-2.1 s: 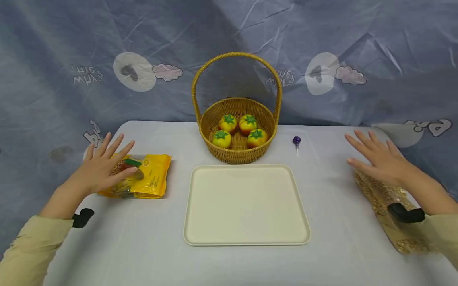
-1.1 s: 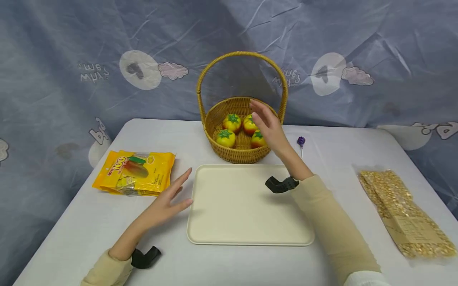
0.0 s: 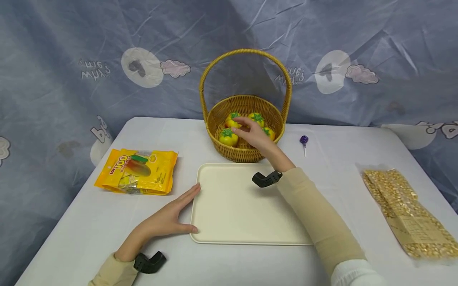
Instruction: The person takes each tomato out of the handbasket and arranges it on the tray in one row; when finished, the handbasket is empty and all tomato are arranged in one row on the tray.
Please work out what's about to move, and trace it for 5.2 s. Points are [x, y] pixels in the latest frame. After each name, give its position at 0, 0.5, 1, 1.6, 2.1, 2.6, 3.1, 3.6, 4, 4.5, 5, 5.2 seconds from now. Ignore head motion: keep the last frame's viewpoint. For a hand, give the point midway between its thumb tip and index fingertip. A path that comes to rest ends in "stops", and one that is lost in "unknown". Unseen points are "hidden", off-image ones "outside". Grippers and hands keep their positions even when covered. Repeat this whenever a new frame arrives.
yellow-red tomato: [228, 137] [228, 137] [227, 136] [218, 153] [209, 170] stops
yellow-red tomato: [267, 134] [267, 134] [267, 134] [267, 134] [267, 134] [267, 134] [267, 134] [267, 134] [264, 138] [259, 139] [257, 134] [261, 131]
right hand: [238, 124] [231, 134] [229, 133] [221, 151] [210, 170] [219, 168] [270, 117] [269, 121] [263, 132] [256, 139] [255, 131] [261, 125]

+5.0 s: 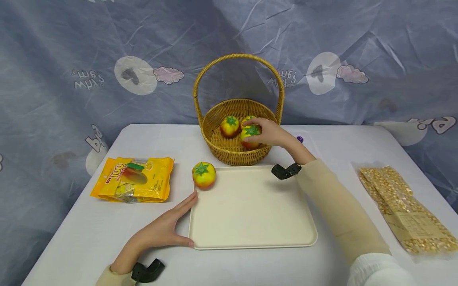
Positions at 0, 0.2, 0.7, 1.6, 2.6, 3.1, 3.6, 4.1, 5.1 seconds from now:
yellow-red tomato: [251, 137] [255, 134] [253, 162] [229, 176] stops
yellow-red tomato: [249, 122] [249, 122] [249, 122] [249, 122] [249, 122] [249, 122] [249, 128] [248, 127] [263, 123]
right hand: [250, 134] [255, 128] [254, 158] [229, 175] [259, 115] [264, 110] [255, 119] [250, 123] [263, 121]

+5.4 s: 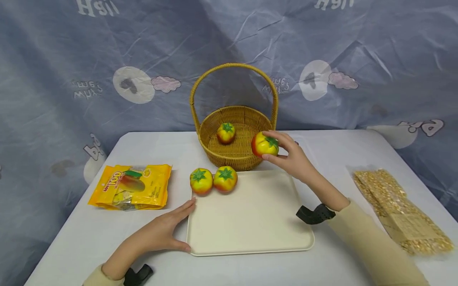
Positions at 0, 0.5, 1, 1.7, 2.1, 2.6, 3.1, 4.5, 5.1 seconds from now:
yellow-red tomato: [265, 145] [259, 176] [253, 178] stops
yellow-red tomato: [226, 133] [226, 133] [226, 133] [226, 133] [226, 133] [226, 133] [226, 135] [250, 126] [281, 174]
right hand: [268, 145] [261, 176] [255, 177] [259, 150] [242, 100] [237, 105] [230, 122] [255, 123] [284, 171]

